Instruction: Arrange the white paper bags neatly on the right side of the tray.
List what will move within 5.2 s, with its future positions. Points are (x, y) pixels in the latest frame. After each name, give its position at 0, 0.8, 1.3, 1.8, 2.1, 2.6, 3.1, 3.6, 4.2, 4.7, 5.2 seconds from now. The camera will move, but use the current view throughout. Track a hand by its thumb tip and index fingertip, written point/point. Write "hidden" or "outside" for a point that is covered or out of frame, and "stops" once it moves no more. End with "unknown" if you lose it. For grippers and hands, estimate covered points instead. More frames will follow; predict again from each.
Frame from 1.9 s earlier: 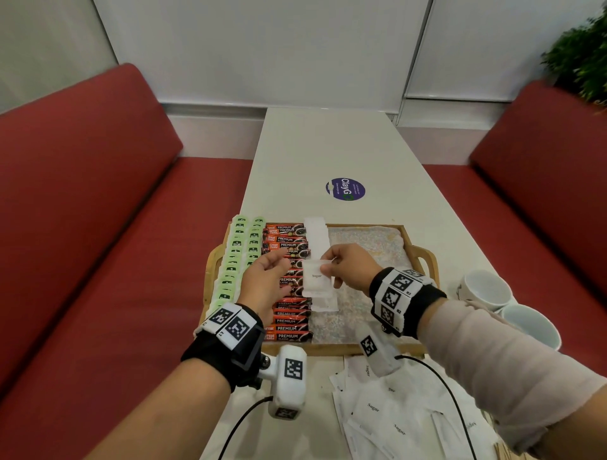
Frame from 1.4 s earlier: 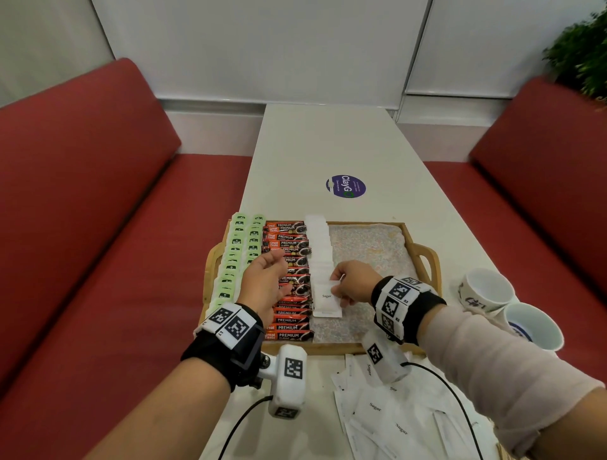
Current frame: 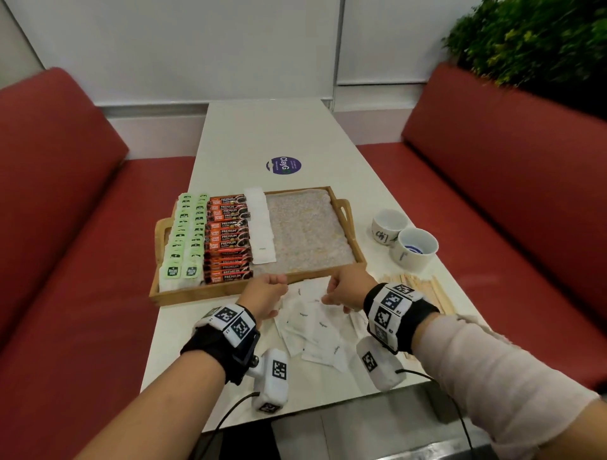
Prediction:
bunch of white sugar packets: hidden (291, 339) (288, 331) (265, 319) (252, 311) (269, 319) (267, 310) (271, 288) (269, 284) (255, 265) (232, 242)
left hand: (285, 286)/(288, 280) (288, 319)/(278, 321) (286, 313)/(286, 317) (265, 312)/(266, 312) (252, 303)/(256, 304) (274, 303)/(278, 296) (268, 295)/(272, 288) (257, 282)/(270, 279) (256, 262)/(280, 269) (250, 257)/(263, 257) (229, 237)/(234, 231)
right hand: (321, 297)/(331, 296) (297, 334)/(310, 324) (289, 321)/(302, 315) (301, 307)/(311, 313) (304, 300)/(313, 315) (280, 290)/(297, 272) (297, 268)/(310, 252) (276, 279)/(278, 261) (271, 272)/(269, 251) (265, 250)/(263, 241) (270, 212)/(269, 210)

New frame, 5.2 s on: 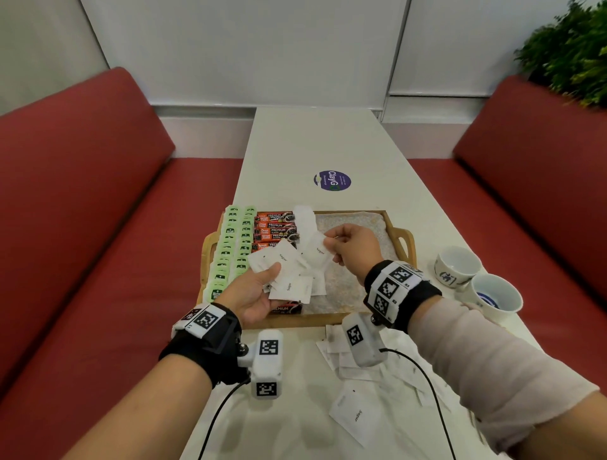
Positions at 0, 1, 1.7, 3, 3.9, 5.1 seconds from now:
bunch of white sugar packets: (284, 271) (269, 262) (282, 271) (268, 266) (275, 271) (267, 263)
white sugar packet: (317, 251) (311, 285) (316, 288) hidden hidden hidden
white sugar packet: hidden (274, 247) (296, 246) (312, 291) (314, 295) hidden
white sugar packet: hidden hidden hidden (280, 278) (286, 283) (314, 297)
left hand: (280, 266)/(285, 259) (268, 258)/(273, 248) (285, 267)/(285, 254) (270, 262)/(267, 250) (282, 268)/(279, 254) (273, 265)/(264, 248)
right hand: (326, 242)/(327, 240) (314, 274)/(314, 270) (309, 241)/(312, 244) (319, 279)/(318, 278) (301, 250)/(309, 264) (322, 287)/(321, 287)

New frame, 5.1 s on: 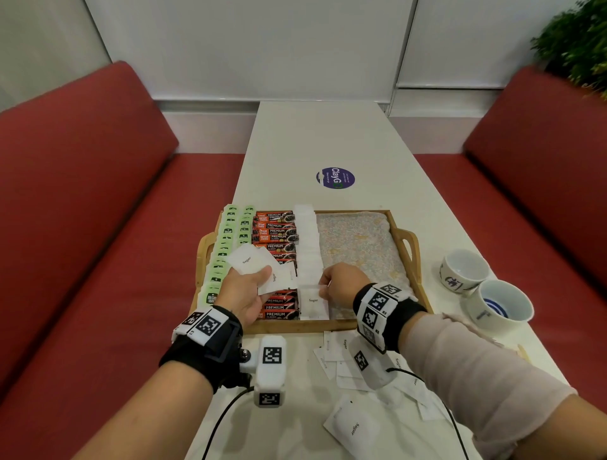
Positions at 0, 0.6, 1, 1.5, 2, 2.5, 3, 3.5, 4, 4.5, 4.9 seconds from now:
bunch of white sugar packets: (264, 267) (268, 264) (269, 260) (291, 259) (284, 227) (288, 222) (287, 220) (290, 222) (288, 225) (282, 221) (283, 221)
white sugar packet: hidden (288, 274) (309, 269) (314, 255) (328, 217) (331, 216) (325, 218) (325, 215) (324, 212) stops
white sugar packet: hidden hidden hidden hidden hidden hidden hidden hidden (316, 208) (335, 220) (328, 223)
left hand: (270, 269)/(261, 251) (277, 266)/(269, 247) (281, 265)/(277, 248) (305, 266)/(305, 246) (292, 228)/(293, 216) (291, 220)/(295, 210) (290, 218)/(293, 207) (298, 222)/(293, 213) (290, 219)/(290, 212) (282, 216)/(284, 209) (284, 215)/(285, 208)
right hand: (321, 291)/(320, 291) (293, 261)/(302, 272) (315, 268)/(315, 257) (319, 261)/(322, 260) (337, 226)/(336, 229) (341, 215)/(341, 219) (335, 219)/(339, 222) (314, 201)/(313, 213) (321, 206)/(330, 214) (346, 219)/(343, 220) (333, 220)/(334, 222)

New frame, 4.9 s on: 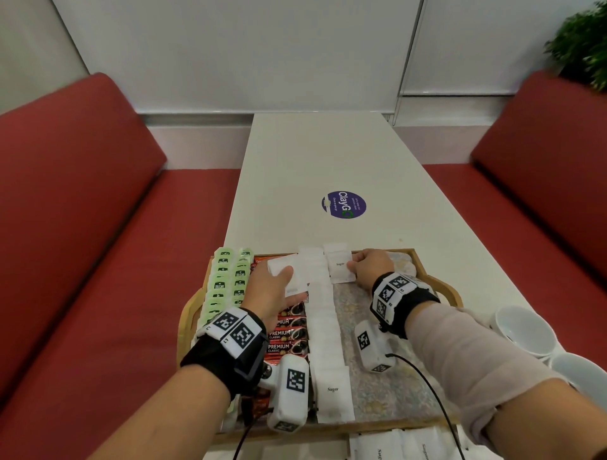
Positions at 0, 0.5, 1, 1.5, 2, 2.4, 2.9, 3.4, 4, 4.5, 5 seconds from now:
bunch of white sugar packets: (287, 273) (290, 274) (301, 278) (297, 279) hidden hidden hidden hidden hidden hidden hidden
white sugar packet: hidden hidden hidden hidden (298, 274) (302, 274) (317, 266) (352, 265) (340, 271) stops
left hand: (289, 267)/(290, 256) (292, 266)/(294, 258) (298, 273)/(302, 263) (291, 266)/(299, 265) (292, 261)/(302, 264) (292, 265)/(295, 262) (303, 266)/(304, 263) (300, 278)/(301, 266) (296, 278)/(297, 266) (304, 291)/(308, 281) (352, 388)/(358, 386)
right hand: (347, 263)/(348, 265) (343, 259)/(347, 262) (322, 256)/(322, 271) (348, 260)/(352, 263) (347, 265)/(350, 264) (347, 261)/(353, 260) (314, 276)/(318, 279) (360, 268)/(355, 271) (347, 275)/(357, 282) (352, 278)/(366, 285) (404, 394)/(417, 393)

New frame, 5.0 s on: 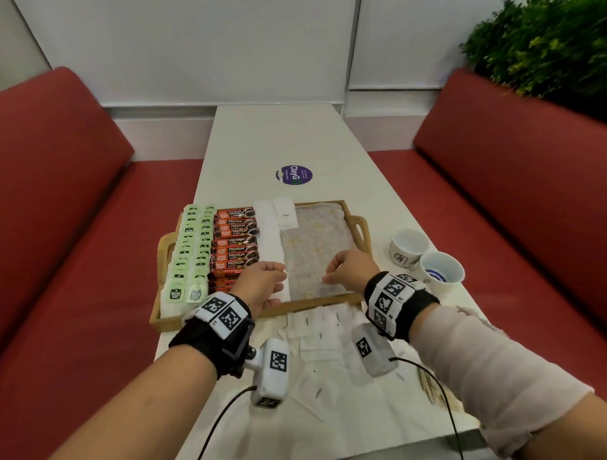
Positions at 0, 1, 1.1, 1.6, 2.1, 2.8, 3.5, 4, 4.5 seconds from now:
bunch of white sugar packets: (313, 332) (307, 335) (309, 335) (300, 327) (286, 312) (278, 264) (270, 221) (252, 212) (251, 212)
white sugar packet: hidden hidden hidden hidden hidden hidden (282, 233) (293, 223) (288, 222)
left hand: (284, 273)/(287, 269) (294, 324)/(299, 319) (294, 326)/(300, 324) (285, 326)/(294, 330) (262, 284)/(300, 311) (274, 269)/(273, 253) (267, 222)/(266, 214) (250, 213)/(247, 208) (249, 213)/(247, 208)
right hand: (322, 278)/(329, 274) (318, 360)/(311, 314) (316, 359)/(311, 318) (316, 334)/(321, 336) (304, 307)/(297, 302) (313, 261)/(297, 246) (283, 236)/(286, 213) (301, 219)/(297, 211) (295, 217)/(294, 209)

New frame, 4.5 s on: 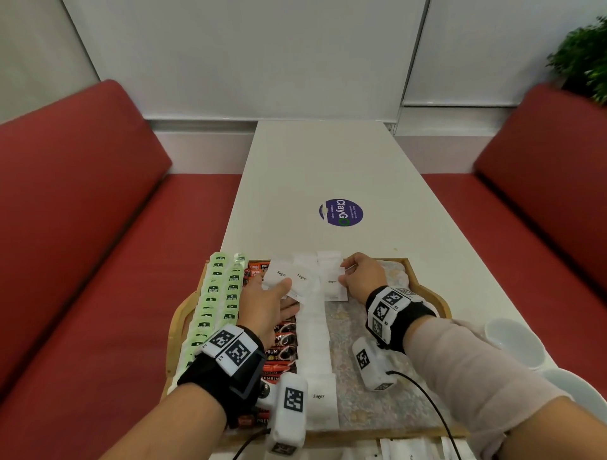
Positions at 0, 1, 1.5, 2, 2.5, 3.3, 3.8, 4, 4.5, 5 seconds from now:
white sugar packet: hidden (326, 268) (339, 288) (334, 288) hidden hidden hidden hidden hidden hidden
white sugar packet: hidden (286, 278) (288, 274) (292, 277) (313, 279) (336, 293) stops
left hand: (288, 281)/(286, 271) (286, 276)/(277, 268) (288, 274)/(280, 267) (291, 280)/(292, 275) (305, 283)/(303, 276) (297, 294)/(303, 283) (311, 307)/(315, 299) (335, 333)/(339, 326) (401, 451)/(408, 447) outside
right hand: (343, 278)/(343, 268) (331, 273)/(342, 279) (346, 292)/(350, 294) (339, 291)/(347, 297) (321, 287)/(326, 294) (345, 300)/(354, 302) (348, 299)/(361, 305) (366, 320)/(379, 324) outside/(467, 458) outside/(493, 458)

